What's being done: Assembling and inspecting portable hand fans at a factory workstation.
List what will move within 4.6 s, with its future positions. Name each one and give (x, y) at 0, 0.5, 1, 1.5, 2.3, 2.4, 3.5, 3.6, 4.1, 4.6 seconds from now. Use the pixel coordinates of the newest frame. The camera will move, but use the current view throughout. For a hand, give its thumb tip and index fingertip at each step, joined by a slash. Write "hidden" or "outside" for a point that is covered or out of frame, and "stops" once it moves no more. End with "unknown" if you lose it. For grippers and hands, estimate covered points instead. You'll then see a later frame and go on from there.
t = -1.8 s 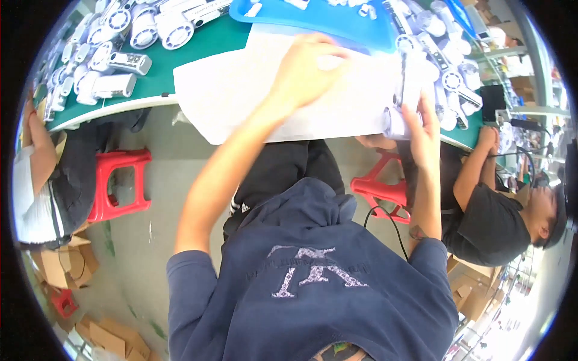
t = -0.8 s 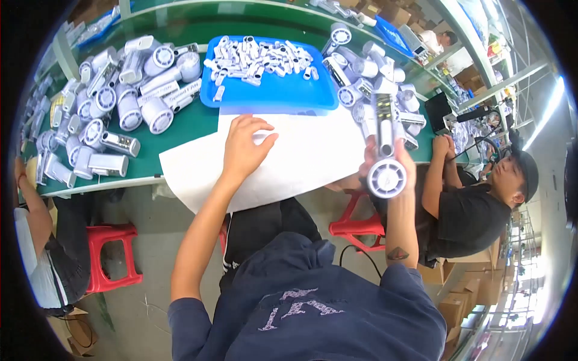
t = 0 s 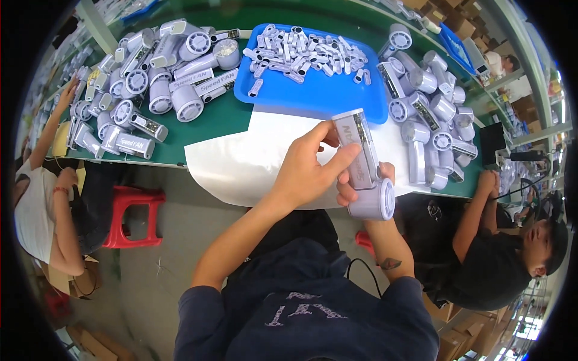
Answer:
lavender handheld fan: (363, 167) (306, 137) (312, 130) (337, 152) (331, 153) (331, 153) (333, 146) stops
small gray notched sticker: hidden (338, 129) hidden hidden hidden hidden (349, 153) stops
left hand: (357, 150)/(346, 135) (311, 114)/(303, 99) (331, 143)/(325, 120) (346, 166)/(351, 146) (338, 166)/(350, 149) (337, 165)/(349, 148) (351, 160)/(345, 138) stops
right hand: (386, 162)/(342, 150) (347, 143)/(341, 130) (344, 137)/(339, 124) (342, 141)/(337, 125) (341, 139)/(336, 124) (341, 138)/(337, 124) (350, 156)/(366, 121) stops

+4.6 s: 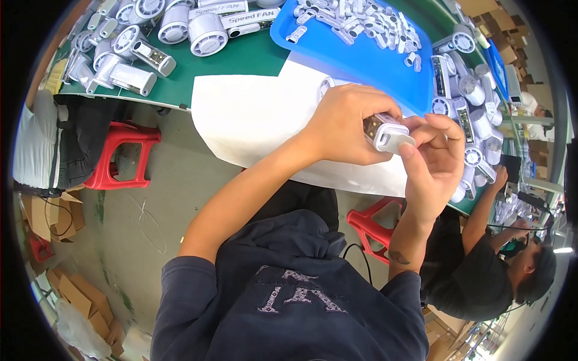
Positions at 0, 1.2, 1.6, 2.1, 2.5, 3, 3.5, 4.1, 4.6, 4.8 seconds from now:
lavender handheld fan: (377, 127) (379, 125) (377, 125) (374, 130) (409, 148) (417, 179) (406, 166) (369, 124) hidden hidden
small gray notched sticker: (401, 143) (402, 140) (397, 137) (384, 142) hidden hidden hidden hidden hidden hidden
left hand: (390, 149)/(392, 123) (391, 147)/(394, 119) (392, 144)/(393, 121) (376, 151)/(387, 99) (374, 156)/(408, 97) (394, 195)/(430, 143) (382, 198)/(411, 106) (360, 145)/(350, 86) unknown
right hand: (399, 146)/(428, 112) (396, 145)/(428, 111) (395, 142)/(426, 112) (363, 158)/(380, 111) (427, 212)/(451, 158) (433, 254)/(473, 221) (465, 221)/(462, 165) (443, 164)/(419, 125) (351, 135)/(354, 103) unknown

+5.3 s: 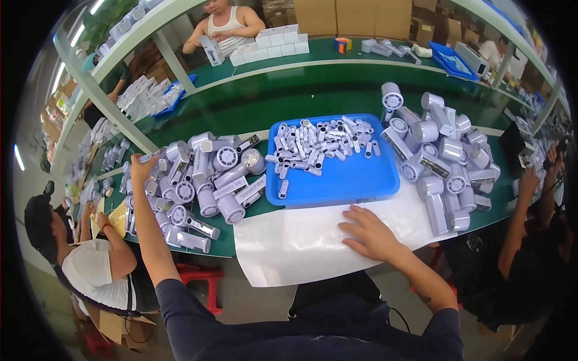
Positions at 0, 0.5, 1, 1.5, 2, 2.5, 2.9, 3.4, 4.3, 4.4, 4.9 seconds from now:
lavender handheld fan: (443, 172) (443, 172) (443, 172) (451, 167) (367, 228) (357, 226) (339, 229) stops
small lavender button panel: (368, 150) (368, 150) (368, 150) (368, 150) (368, 150) (368, 150) (358, 154) (384, 307) (341, 226) stops
left hand: (154, 157)/(138, 154) (154, 155)/(143, 151) (158, 151)/(149, 146) (238, 214)/(238, 199) (334, 252)/(329, 222) (346, 251)/(329, 207) (330, 246)/(318, 214) (333, 244)/(333, 222) (334, 235)/(334, 221) (334, 234)/(334, 220) (335, 235)/(335, 226)
right hand: (346, 243)/(342, 226) (366, 224)/(363, 209) (431, 196)/(433, 182) (442, 166)/(445, 145) (377, 213)/(385, 197) (375, 174)/(375, 167) (363, 163)/(358, 154) (375, 298)/(361, 286) (353, 228)/(343, 221) (353, 227)/(342, 221) (353, 227)/(348, 212)

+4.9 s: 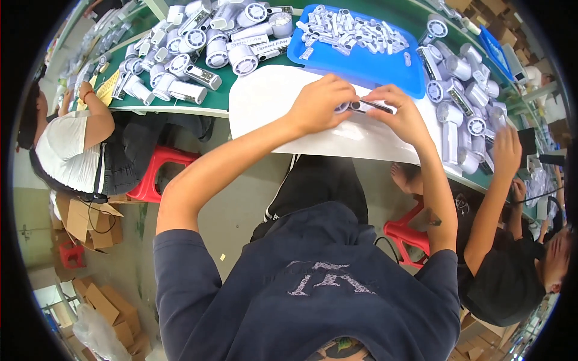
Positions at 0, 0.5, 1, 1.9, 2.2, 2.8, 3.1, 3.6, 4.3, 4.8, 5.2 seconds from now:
lavender handheld fan: (361, 106) (355, 115) (357, 116) (364, 114) (426, 126) (475, 139) (431, 158) (450, 168) (365, 116) (346, 114) (345, 123)
left hand: (350, 114)/(354, 102) (349, 122)/(354, 100) (347, 123)/(352, 99) (359, 126)/(355, 102) (415, 139)/(411, 123) (379, 110)/(376, 102) (383, 109)/(381, 100) (422, 145)/(429, 122) (339, 88)/(357, 85) (350, 87)/(355, 87) (353, 101)/(359, 108)
right hand: (371, 112)/(370, 96) (363, 124)/(364, 100) (361, 128)/(363, 102) (367, 124)/(374, 97) (426, 142)/(435, 114) (473, 152)/(487, 128) (434, 162)/(446, 144) (460, 180)/(467, 145) (411, 136)/(404, 119) (381, 135)/(382, 119) (386, 108)/(386, 101)

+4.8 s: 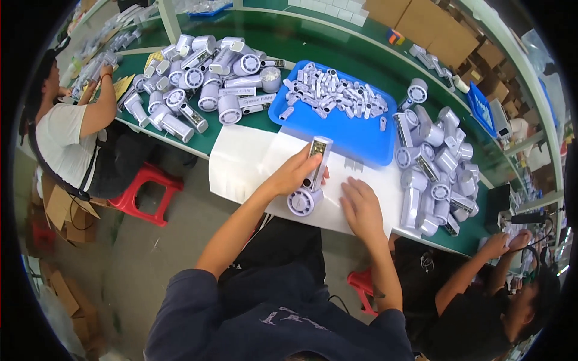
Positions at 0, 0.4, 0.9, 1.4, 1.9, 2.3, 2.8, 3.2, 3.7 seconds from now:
lavender handheld fan: (311, 177) (308, 186) (308, 184) (307, 184) (307, 182) (305, 183) (309, 177) (343, 170) (351, 178)
small gray notched sticker: (350, 164) (350, 164) (350, 164) (350, 164) (352, 166) (349, 168) (375, 171) (376, 179) (361, 174)
left hand: (318, 152)/(326, 151) (320, 165)/(326, 170) (317, 162)/(325, 168) (315, 161)/(324, 166) (316, 159)/(324, 165) (311, 161)/(319, 166) (314, 157)/(322, 156) (351, 181)/(355, 162) (362, 190)/(361, 172)
right hand: (345, 196)/(347, 181) (354, 171)/(356, 164) (354, 172)/(356, 164) (353, 171)/(355, 164) (353, 171)/(356, 164) (350, 175)/(353, 170) (379, 177)/(389, 168) (377, 182)/(389, 159) (368, 180)/(382, 165)

